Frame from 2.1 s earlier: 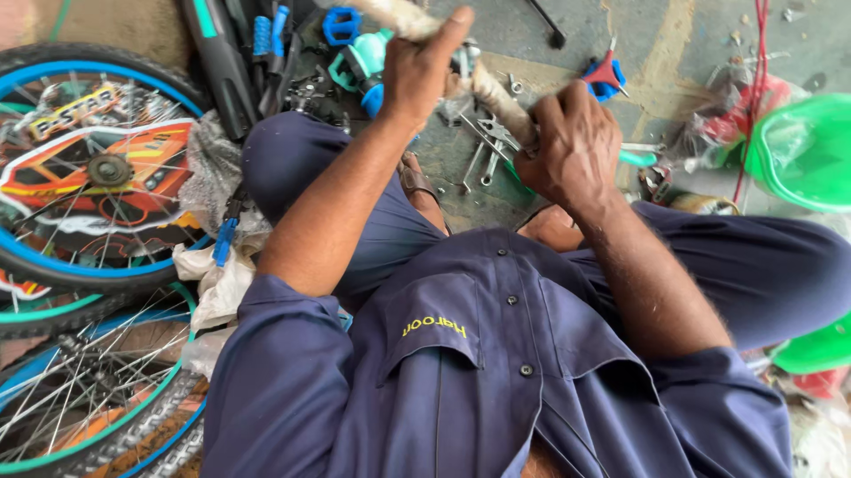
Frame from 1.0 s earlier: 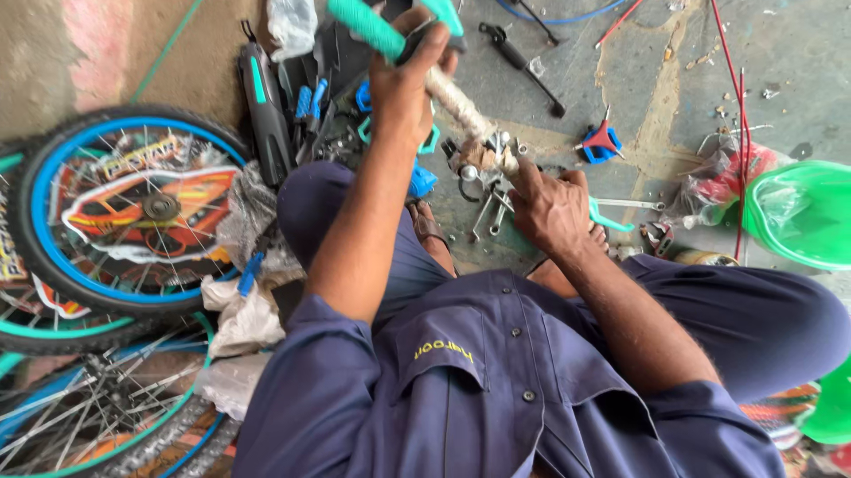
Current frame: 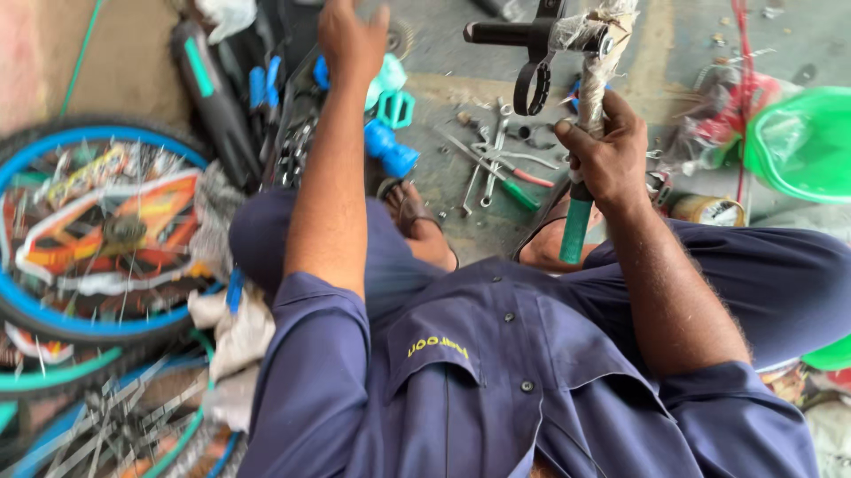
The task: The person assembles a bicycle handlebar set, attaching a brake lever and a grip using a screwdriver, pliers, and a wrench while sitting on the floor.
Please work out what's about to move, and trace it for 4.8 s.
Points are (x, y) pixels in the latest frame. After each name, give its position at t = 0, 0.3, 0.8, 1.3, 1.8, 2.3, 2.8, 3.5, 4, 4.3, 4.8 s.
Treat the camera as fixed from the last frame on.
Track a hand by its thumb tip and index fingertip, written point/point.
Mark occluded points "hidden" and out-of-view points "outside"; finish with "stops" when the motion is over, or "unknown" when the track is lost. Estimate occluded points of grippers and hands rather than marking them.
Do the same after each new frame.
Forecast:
wrapped handlebar with teal grips: (605, 33) outside (663, 5) (659, 14) (630, 18) (560, 100) (610, 175) (544, 116) (544, 34) (494, 2) (444, 46)
mint green bottle: (386, 77) (390, 54) outside (511, 86) (434, 134) (269, 267) (229, 300) (255, 304) stops
blue bottle with black cap: (388, 147) (388, 147) (388, 147) (388, 147) (388, 147) (388, 147) (388, 147) (388, 147) (388, 147) (388, 147) (430, 128)
left hand: (387, 17)/outside (378, 99)/(352, 59) (397, 2)/outside (471, 142)/(451, 57) (427, 152)/(386, 77) unknown
right hand: (561, 127)/(575, 107) (596, 101)/(609, 94) (586, 108)/(594, 111) (571, 110)/(582, 91) (563, 113)/(596, 68) (580, 123)/(584, 106) (625, 92)/(626, 98) (536, 74)/(546, 83) (564, 89)/(544, 48) (530, 73)/(518, 36) (499, 135)/(493, 99)

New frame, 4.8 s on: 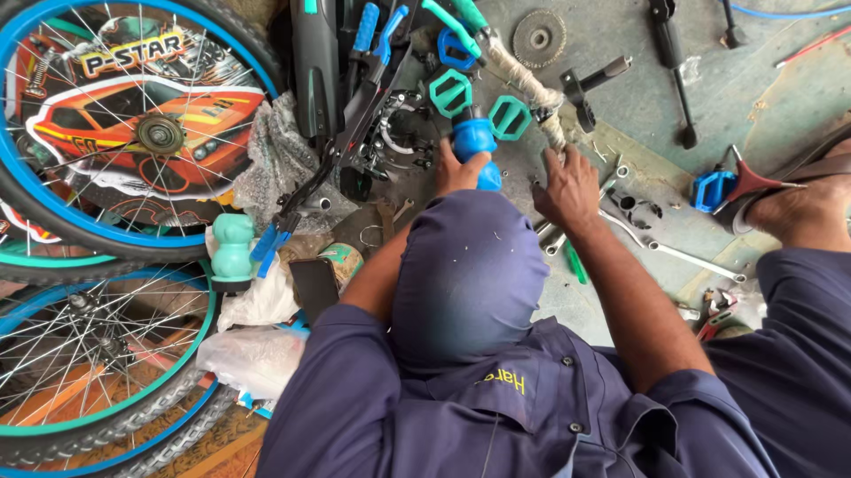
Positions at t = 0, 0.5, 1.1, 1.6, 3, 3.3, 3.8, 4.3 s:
wrapped handlebar with teal grips: (543, 100) (550, 90) (622, 210) stops
blue bottle with black cap: (475, 149) (460, 91) (476, 61) (474, 129) (474, 129) (474, 129) hidden hidden
black plastic clamp bracket: hidden hidden hidden hidden (683, 202) (674, 201) (722, 185) (686, 188)
left hand: (486, 155)/(447, 136) (465, 106)/(431, 61) (451, 111)/(447, 54) (452, 170)/(449, 139) (722, 228)/(695, 175) (717, 223)/(690, 162) (743, 230)/(741, 164) (705, 170)/(715, 145)
right hand: (540, 190)/(550, 154) (536, 185)/(547, 150) (640, 186)/(658, 177) (620, 214)/(636, 194) (571, 197)/(577, 198) (555, 205)/(557, 206) (632, 186)/(630, 185) (639, 172)/(642, 164)

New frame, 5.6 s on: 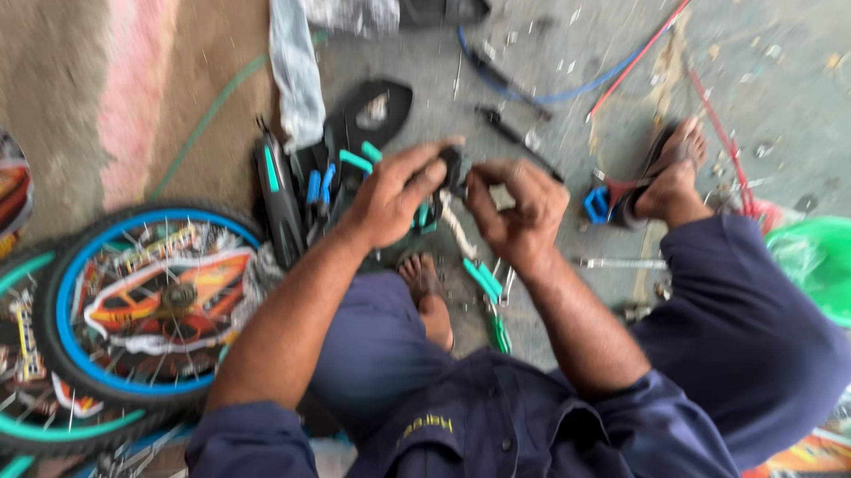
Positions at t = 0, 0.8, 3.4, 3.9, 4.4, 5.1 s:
black plastic clamp bracket: (451, 170) (461, 172) hidden (419, 174) (465, 202) (504, 234)
right hand: (472, 179)/(480, 172) (482, 168)/(496, 167) (504, 249)/(499, 242) (458, 303)/(453, 299) (477, 218)/(471, 205) (516, 228)/(511, 220)

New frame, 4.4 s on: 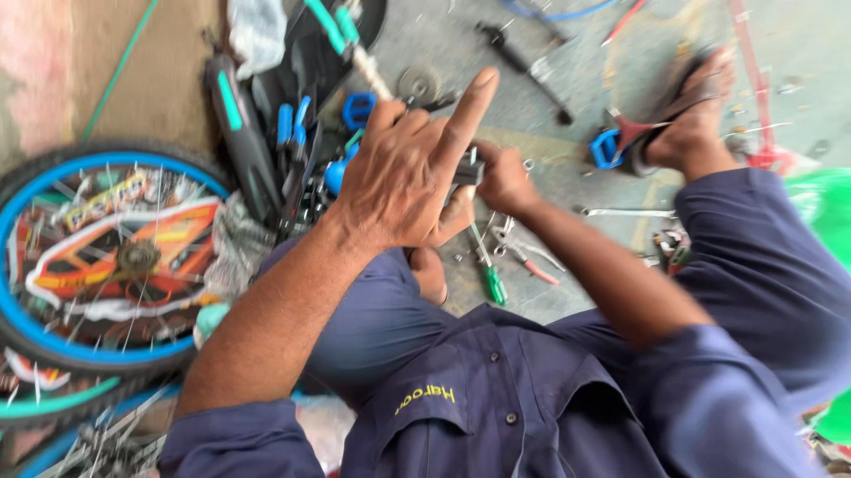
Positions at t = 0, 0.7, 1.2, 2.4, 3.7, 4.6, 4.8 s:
black plastic clamp bracket: (467, 169) (510, 199) (510, 202) (521, 190) (508, 207) stops
left hand: (462, 192)/(474, 77) (495, 220)/(555, 130) (490, 220)/(558, 142) (517, 214)/(523, 164) (509, 223)/(499, 192) stops
right hand: (474, 173)/(466, 159) (523, 191)/(517, 181) (522, 201)/(519, 189) (537, 182)/(524, 176) (520, 198)/(523, 193) stops

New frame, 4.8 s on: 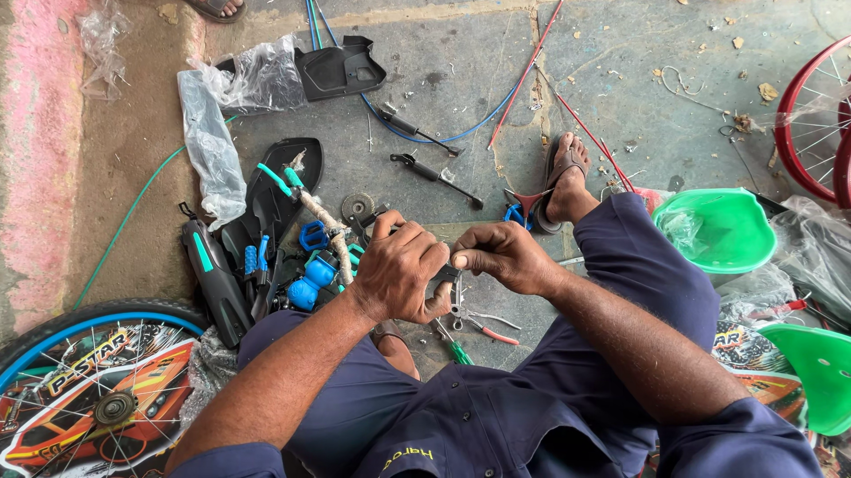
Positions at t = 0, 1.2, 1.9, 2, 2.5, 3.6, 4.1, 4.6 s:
black plastic clamp bracket: (445, 272) (449, 276) (451, 278) (450, 278) (452, 281) stops
left hand: (447, 282)/(435, 261) (451, 289)/(439, 263) (453, 291)/(440, 267) (455, 292)/(441, 266) (458, 294)/(439, 271) (454, 300)/(447, 275) stops
right hand: (457, 262)/(457, 262) (469, 268)/(461, 266) (464, 270)/(462, 270) (462, 270)/(465, 272) (467, 279)/(460, 270) (472, 283)/(467, 280) (464, 274)/(477, 287) (490, 248)/(476, 276)

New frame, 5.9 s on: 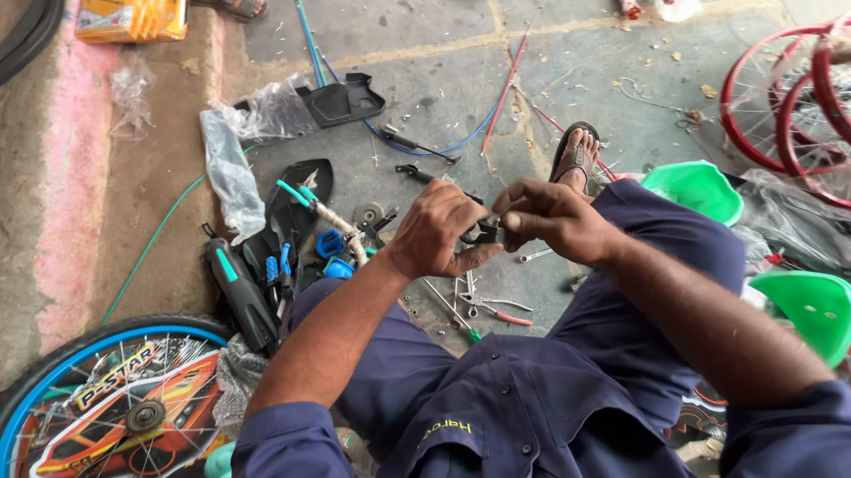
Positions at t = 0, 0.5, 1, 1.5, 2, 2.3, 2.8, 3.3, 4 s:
black plastic clamp bracket: (483, 230) (481, 219) (470, 211) (460, 218) (467, 218) (464, 221) (462, 236) (459, 224) (436, 269)
left hand: (501, 257)/(480, 223) (497, 237)/(477, 202) (474, 226)/(469, 187) (479, 234)/(465, 195) (460, 226)/(464, 192) (461, 225)/(465, 201) (461, 215)/(461, 215) (459, 223)/(456, 206) (259, 286)/(277, 287)
right hand: (514, 223)/(501, 213) (538, 179)/(523, 155) (811, 93)/(822, 78) (510, 196)/(506, 181) (480, 226)/(480, 224) (477, 228)/(481, 223) (478, 232)/(479, 245) (481, 224)/(478, 227) (456, 278)/(447, 270)

